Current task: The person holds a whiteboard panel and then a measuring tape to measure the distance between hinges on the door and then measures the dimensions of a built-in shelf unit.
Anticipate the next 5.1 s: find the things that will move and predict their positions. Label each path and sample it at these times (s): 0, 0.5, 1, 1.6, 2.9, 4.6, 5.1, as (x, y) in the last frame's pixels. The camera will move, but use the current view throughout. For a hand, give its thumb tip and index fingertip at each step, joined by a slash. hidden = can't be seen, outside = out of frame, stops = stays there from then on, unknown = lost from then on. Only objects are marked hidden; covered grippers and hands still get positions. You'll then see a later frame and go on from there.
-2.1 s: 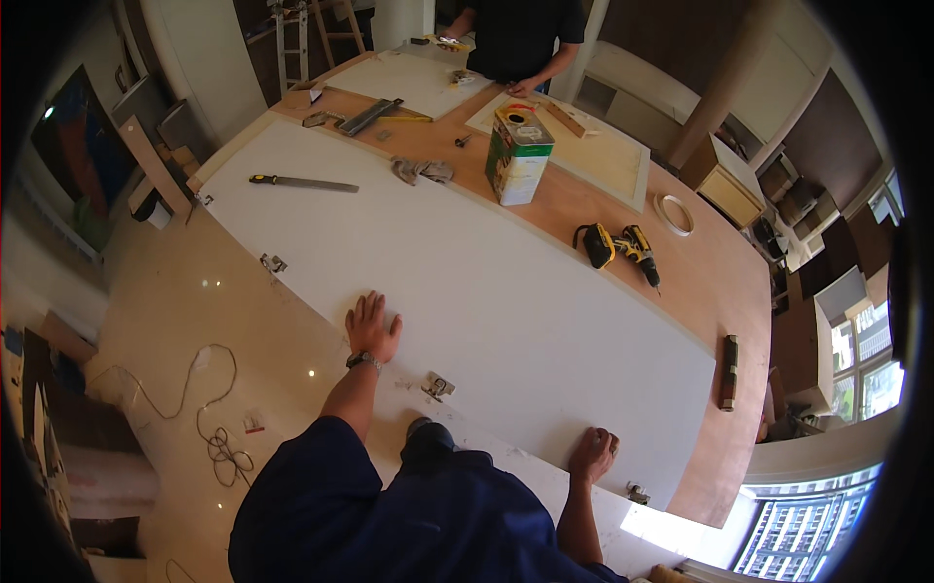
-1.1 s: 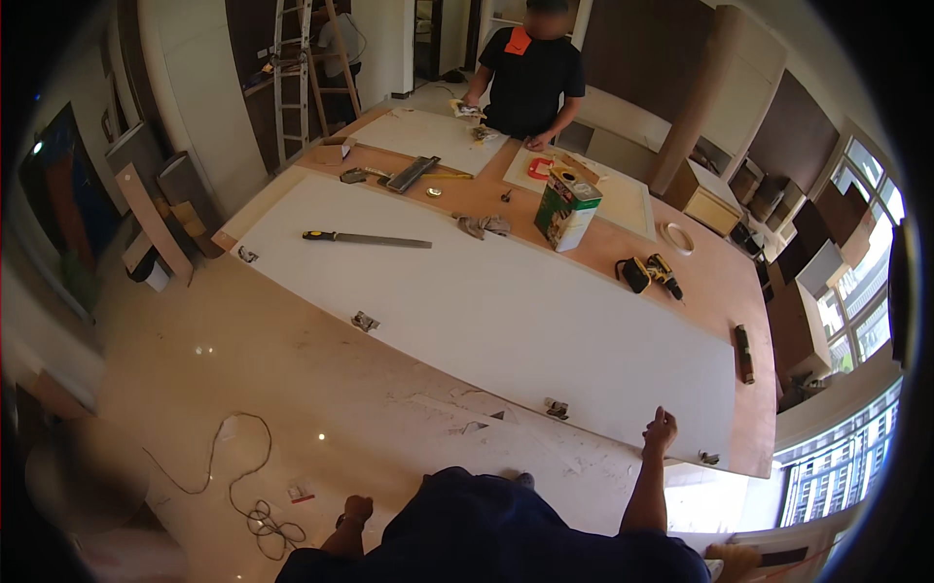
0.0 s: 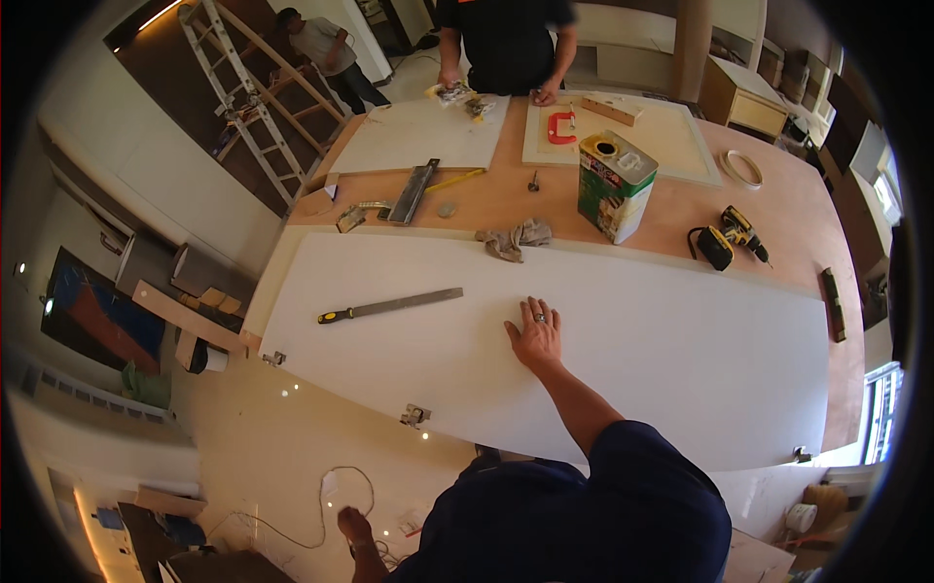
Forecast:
steel try square: (412, 192) (412, 192) (418, 188) (421, 186) (446, 173) (486, 197) (486, 197)
yellow measuring tape: (450, 181) (450, 181) (450, 181) (450, 181) (450, 181) (357, 157) (368, 382)
left hand: (357, 505)/(356, 505) (384, 277)/(379, 269) (423, 212)/(401, 198) (423, 212)/(405, 195) (455, 202)/(434, 188) (361, 168)/(364, 169) (368, 378)/(372, 372)

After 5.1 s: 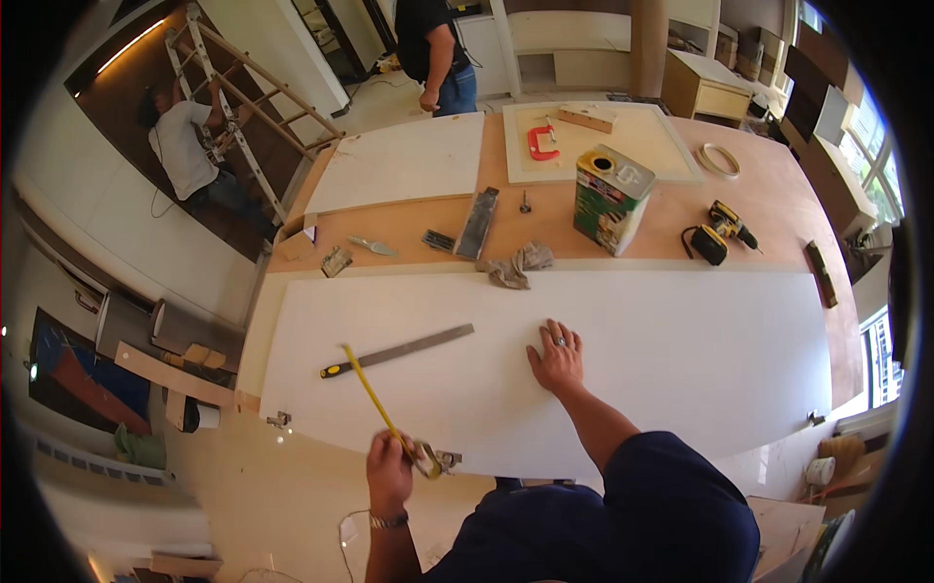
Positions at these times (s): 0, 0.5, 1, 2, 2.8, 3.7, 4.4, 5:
yellow measuring tape: (400, 442) (450, 529) (475, 524) (448, 550) (567, 536) (654, 486) (783, 435) (822, 402)
left hand: (396, 435)/(399, 429) (445, 524)/(446, 511) (459, 515)/(472, 505) (447, 559)/(455, 538) (564, 551)/(562, 530) (658, 500)/(659, 482) (804, 454)/(807, 437) (845, 426)/(846, 411)
right hand: (534, 346)/(546, 325) (534, 350)/(544, 324) (530, 452)/(529, 430) (500, 541)/(503, 534) (649, 492)/(647, 482) (708, 489)/(708, 484) (775, 458)/(772, 451) (792, 423)/(792, 417)

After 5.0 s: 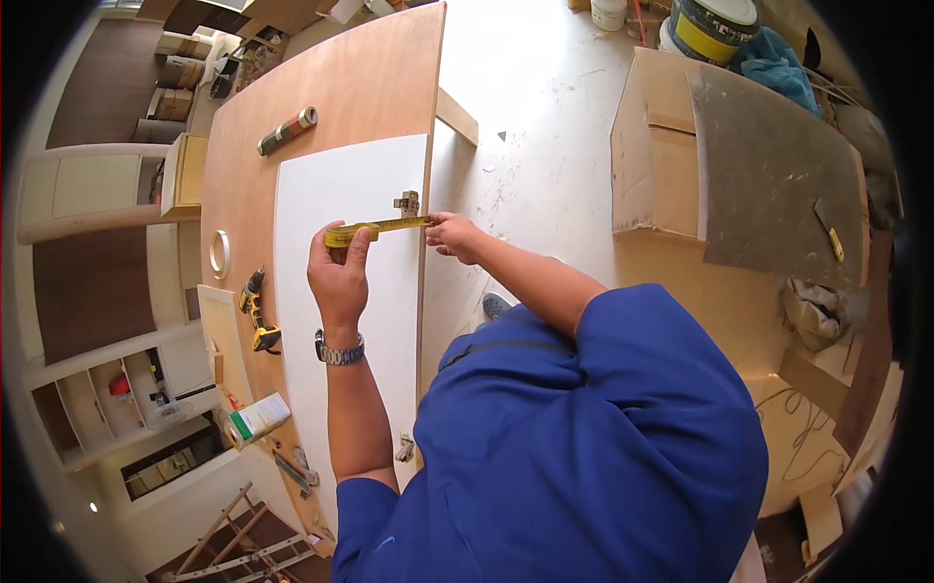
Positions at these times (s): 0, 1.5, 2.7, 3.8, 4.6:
yellow measuring tape: (365, 230) (336, 246) (369, 219) (367, 228) (359, 232)
left hand: (363, 228)/(347, 220) (321, 257)/(310, 247) (367, 202)/(353, 206) (388, 217)/(370, 205) (397, 215)/(403, 219)
right hand: (425, 229)/(420, 221) (418, 244)/(434, 237) (431, 221)/(429, 222) stops

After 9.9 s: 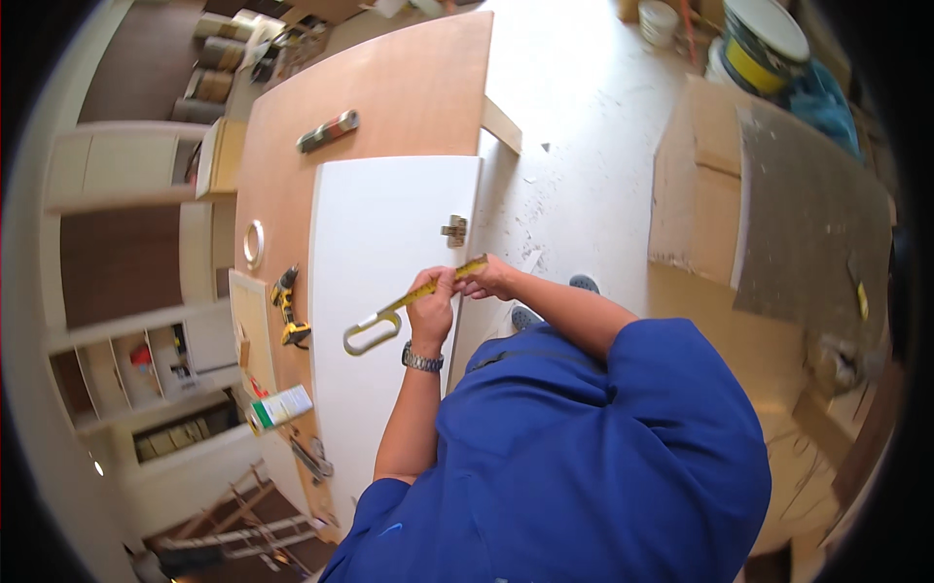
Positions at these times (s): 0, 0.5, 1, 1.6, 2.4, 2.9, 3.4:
yellow measuring tape: (395, 310) (432, 394) (455, 407) (450, 423) (504, 417) (549, 413) (603, 416)
left hand: (445, 268)/(448, 269) (426, 336)/(431, 337) (427, 364)/(432, 365) (420, 390)/(424, 391) (463, 388)/(467, 389) (511, 391)/(516, 385) (586, 396)/(590, 400)
right hand: (453, 270)/(453, 273) (455, 265)/(466, 267) (457, 252)/(469, 260) (449, 246)/(462, 244) (457, 241)/(463, 249) (447, 262)/(475, 271) (445, 268)/(473, 276)

